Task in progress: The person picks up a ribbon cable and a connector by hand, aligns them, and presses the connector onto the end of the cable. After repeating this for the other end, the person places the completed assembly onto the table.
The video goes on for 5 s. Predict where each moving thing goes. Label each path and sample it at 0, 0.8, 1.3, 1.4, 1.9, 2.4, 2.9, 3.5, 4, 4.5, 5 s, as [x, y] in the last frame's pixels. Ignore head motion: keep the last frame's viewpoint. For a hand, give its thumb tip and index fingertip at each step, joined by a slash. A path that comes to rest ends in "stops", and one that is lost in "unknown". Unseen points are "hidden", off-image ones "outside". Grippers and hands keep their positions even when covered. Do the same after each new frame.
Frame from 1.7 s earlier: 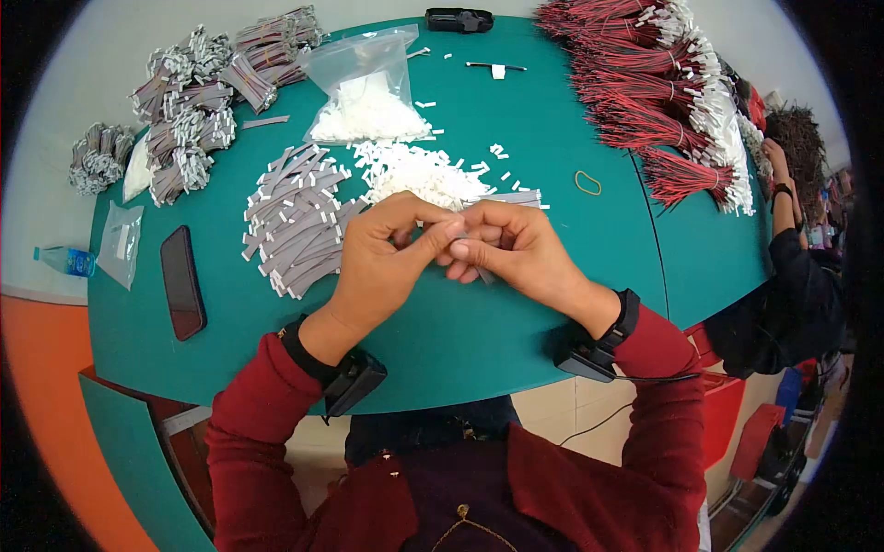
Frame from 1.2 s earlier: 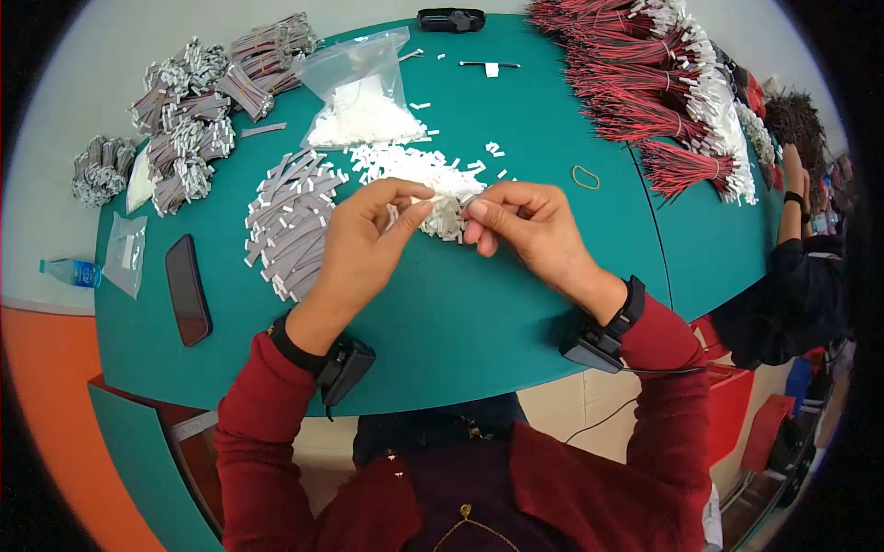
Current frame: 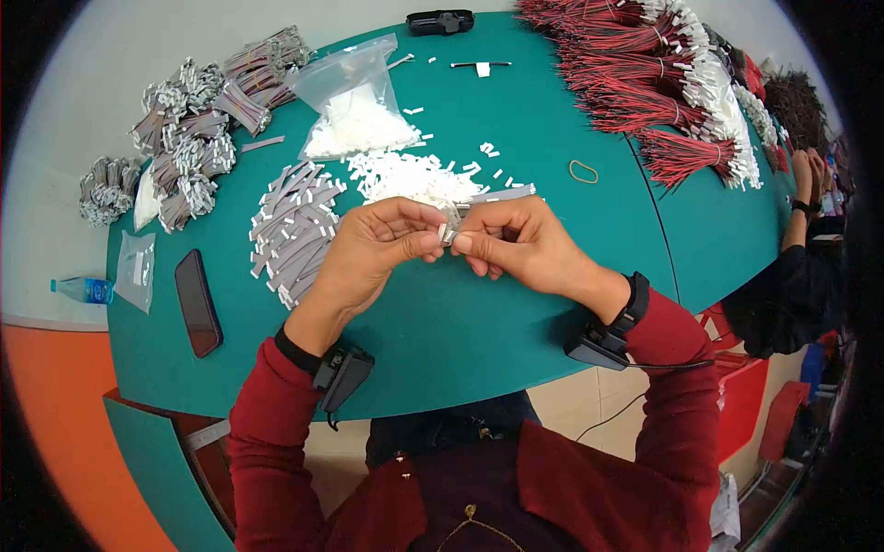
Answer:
right hand: [460, 242]/[461, 257] [459, 244]/[465, 262] [460, 246]/[466, 263] [460, 245]/[466, 262] [462, 246]/[477, 268] [465, 247]/[484, 268] [465, 245]/[486, 265] [463, 238]/[478, 262] stops

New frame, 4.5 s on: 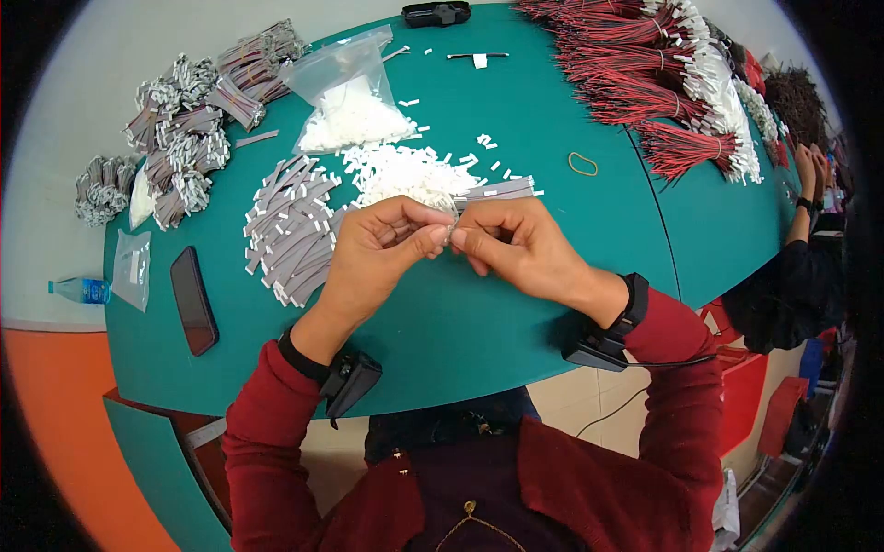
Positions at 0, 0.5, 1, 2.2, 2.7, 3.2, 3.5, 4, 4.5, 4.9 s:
gray ribbon cable: [454, 236] [457, 235] [454, 228] [454, 239] [446, 236] [443, 234] [441, 253] [472, 194] [465, 230] [460, 243]
small white connector: [447, 235] [450, 233] [444, 226] hidden [431, 229] [431, 229] [462, 203] [517, 161] [476, 276] [475, 282]
left hand: [441, 233]/[445, 221] [443, 233]/[447, 223] [434, 216]/[447, 213] [442, 230]/[439, 259] [421, 215]/[420, 247] [424, 216]/[426, 246] [436, 229]/[427, 255] [435, 226]/[435, 239] [440, 223]/[444, 211] [433, 223]/[436, 221]
right hand: [458, 238]/[471, 262] [463, 234]/[471, 262] [458, 228]/[462, 255] [451, 245]/[463, 270] [454, 244]/[447, 262] [454, 240]/[453, 263] [449, 260]/[455, 282] [488, 178]/[480, 190] [462, 216]/[458, 228] [452, 229]/[451, 240]

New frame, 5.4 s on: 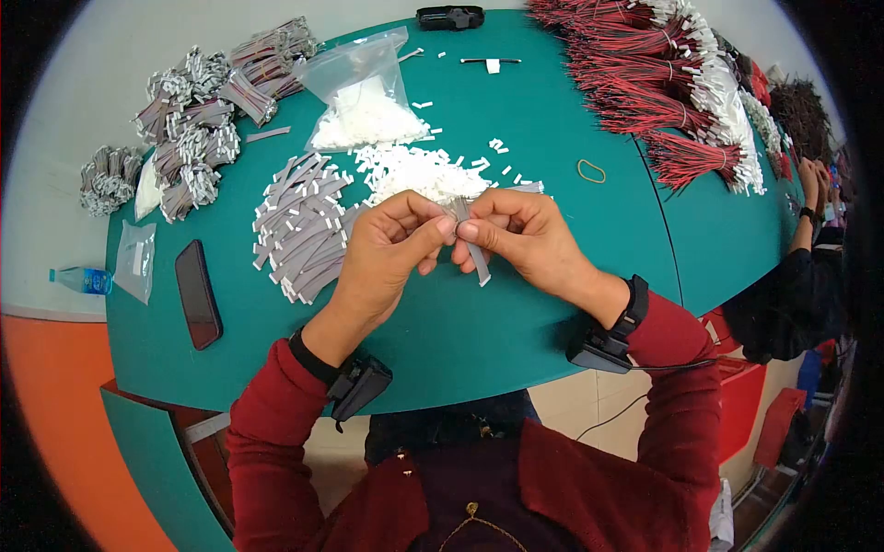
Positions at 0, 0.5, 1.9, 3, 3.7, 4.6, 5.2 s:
gray ribbon cable: [472, 244] [473, 253] [476, 262] [463, 235] [477, 204] [469, 212] [469, 221]
left hand: [451, 222]/[448, 226] [451, 225]/[453, 222] [451, 226]/[453, 221] [448, 218]/[454, 226] [445, 245]/[441, 234] [464, 240]/[467, 234] [440, 225]/[452, 218]
right hand: [468, 228]/[461, 238] [462, 237]/[460, 248] [459, 241]/[458, 252] [463, 231]/[461, 254] [483, 202]/[477, 221] [477, 218]/[469, 237] [473, 233]/[471, 249]

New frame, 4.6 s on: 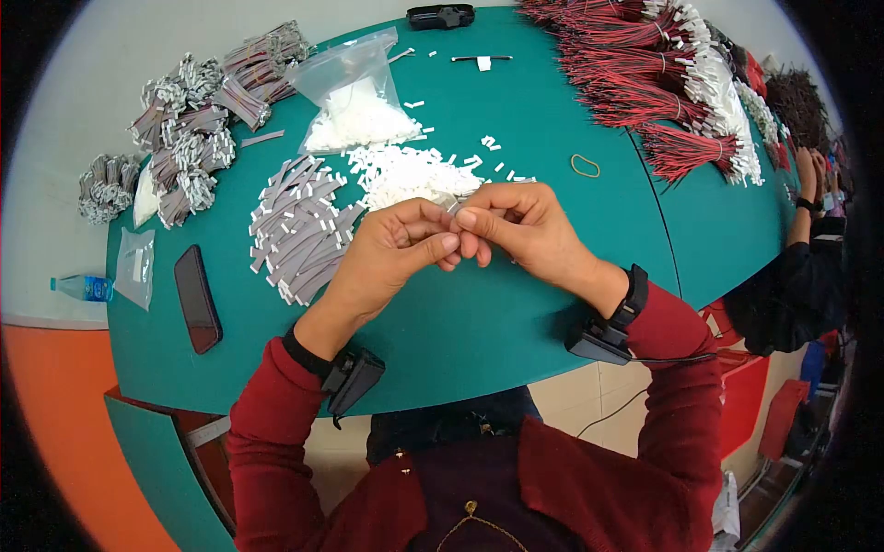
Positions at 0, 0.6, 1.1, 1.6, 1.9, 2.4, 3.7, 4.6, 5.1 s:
gray ribbon cable: [459, 210] [459, 219] [455, 231] [456, 232] [456, 232] [458, 234] stops
small white connector: hidden [442, 221] [446, 226] [446, 228] stops
left hand: [455, 238]/[458, 232] [431, 223]/[443, 216] [436, 228]/[447, 222] [436, 230]/[448, 223] [437, 229]/[448, 223] [442, 232]/[447, 226] [443, 228]/[435, 251] stops
right hand: [467, 215]/[460, 234] [464, 230]/[462, 247] [463, 238]/[461, 255] [463, 238]/[461, 255] [462, 236]/[463, 254] [463, 238]/[466, 257] [455, 244]/[464, 263] stops

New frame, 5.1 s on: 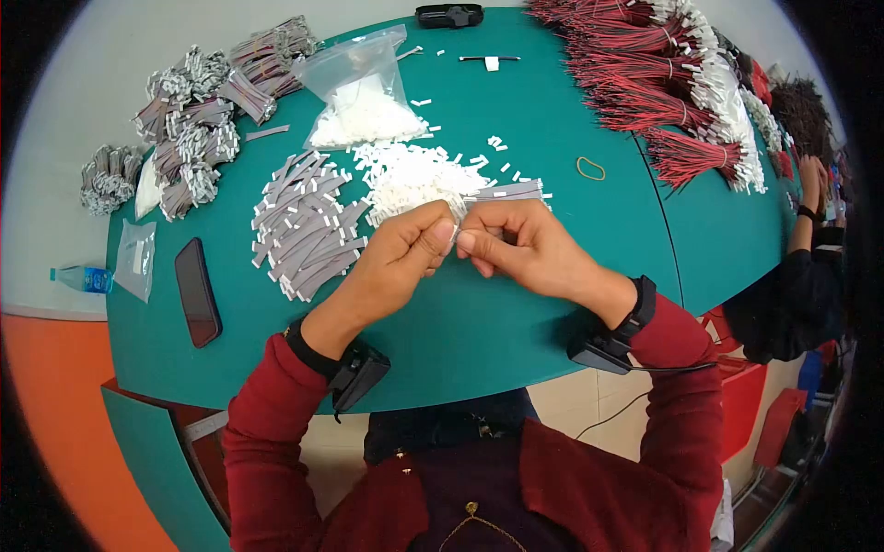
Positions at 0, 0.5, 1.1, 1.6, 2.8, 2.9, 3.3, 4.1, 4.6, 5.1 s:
gray ribbon cable: hidden hidden hidden hidden [501, 228] [497, 231] [481, 242] [469, 238] [465, 240] [466, 249]
left hand: [453, 224]/[442, 255] [456, 228]/[446, 258] [451, 224]/[442, 254] [435, 214]/[427, 245] [466, 236]/[460, 221] [468, 225]/[464, 211] [450, 223]/[450, 215] [436, 216]/[443, 220] [437, 216]/[440, 220] [446, 219]/[446, 214]
right hand: [462, 239]/[471, 262] [463, 243]/[476, 264] [462, 242]/[472, 268] [472, 235]/[472, 261] [502, 222]/[509, 225] [494, 223]/[502, 231] [475, 221]/[464, 244] [464, 223]/[453, 236] [463, 225]/[448, 236] [460, 234]/[450, 243]

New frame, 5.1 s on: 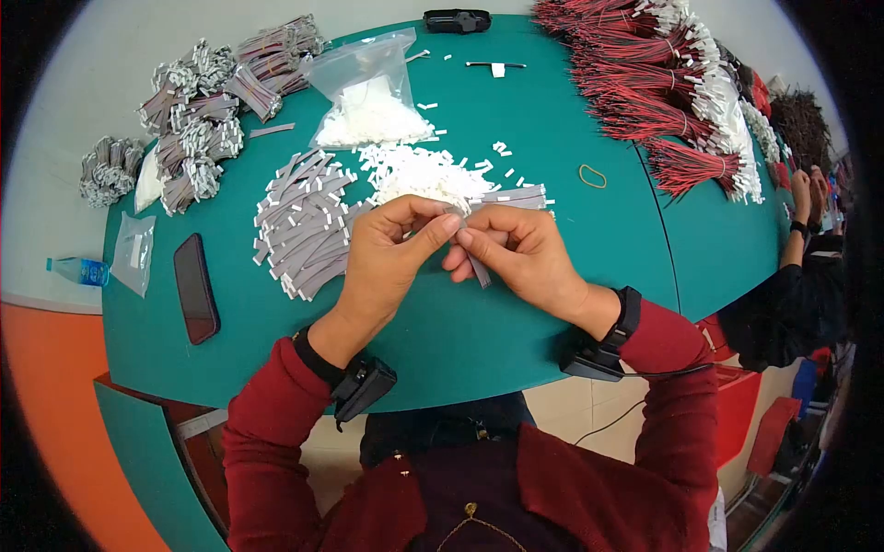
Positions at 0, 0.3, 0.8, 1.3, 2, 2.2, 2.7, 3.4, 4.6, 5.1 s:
gray ribbon cable: [472, 251] [473, 258] [470, 257] [478, 261] [480, 206] [478, 206] [477, 209] [470, 217] [468, 226] [464, 234]
left hand: [454, 220]/[453, 216] [450, 222]/[454, 218] [447, 218]/[456, 217] [452, 223]/[456, 218] [449, 235]/[457, 218] [448, 234]/[450, 223] [451, 222]/[443, 213] [437, 218]/[445, 209] [437, 217]/[450, 210] [444, 223]/[463, 219]
right hand: [467, 236]/[457, 244] [464, 240]/[456, 250] [465, 235]/[454, 251] [461, 235]/[452, 249] [488, 198]/[483, 220] [485, 201]/[477, 218] [484, 206]/[477, 225] [477, 221]/[473, 241] [475, 234]/[473, 248] [472, 241]/[470, 256]

